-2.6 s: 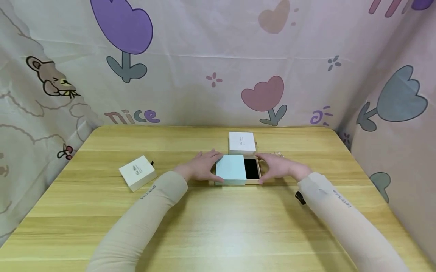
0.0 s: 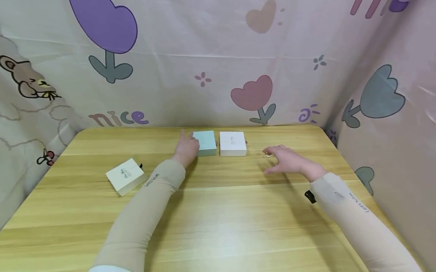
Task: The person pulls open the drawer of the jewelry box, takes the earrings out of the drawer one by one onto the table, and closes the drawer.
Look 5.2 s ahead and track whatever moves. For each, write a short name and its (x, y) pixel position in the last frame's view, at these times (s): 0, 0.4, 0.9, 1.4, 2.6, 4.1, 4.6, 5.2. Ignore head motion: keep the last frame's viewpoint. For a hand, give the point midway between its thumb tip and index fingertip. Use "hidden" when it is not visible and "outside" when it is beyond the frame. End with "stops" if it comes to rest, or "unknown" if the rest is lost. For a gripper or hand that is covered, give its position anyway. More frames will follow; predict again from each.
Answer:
cream jewelry box with black pull tab: (125, 177) (125, 177) (136, 178) (148, 171) (173, 168) (213, 171) (218, 171) (219, 170)
left hand: (190, 146) (184, 152) (117, 174) (145, 179) (166, 168) (206, 171) (211, 171) (209, 168)
right hand: (261, 162) (263, 163) (259, 164) (257, 166) (259, 167) (256, 171) stops

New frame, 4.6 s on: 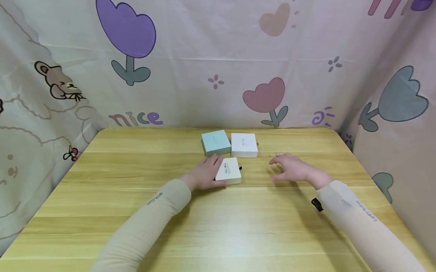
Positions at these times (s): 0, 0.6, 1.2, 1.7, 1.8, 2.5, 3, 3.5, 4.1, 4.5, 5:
right hand: (267, 173) (266, 170) (246, 168) (240, 169) (240, 169) (246, 172) (253, 172) (257, 172) (256, 164) (246, 166) (248, 168)

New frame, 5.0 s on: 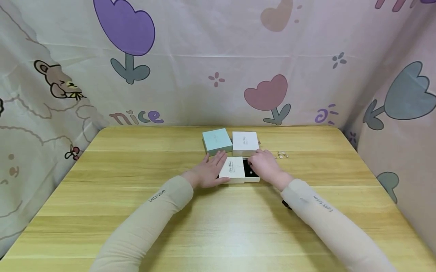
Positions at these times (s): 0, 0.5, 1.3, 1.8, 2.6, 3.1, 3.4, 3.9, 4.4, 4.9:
small pearl earring: (250, 164) (277, 155) (279, 159) (279, 158) (278, 158) (278, 158) (278, 158) (278, 158) hidden hidden
small pearl earring: (251, 172) (251, 172) (251, 172) (251, 172) (252, 171) (276, 157) (280, 162) (278, 161) hidden hidden
right hand: (249, 167) (275, 157) (280, 160) (257, 164) (251, 174) (272, 159) (282, 164) (284, 164) (261, 163) (252, 169)

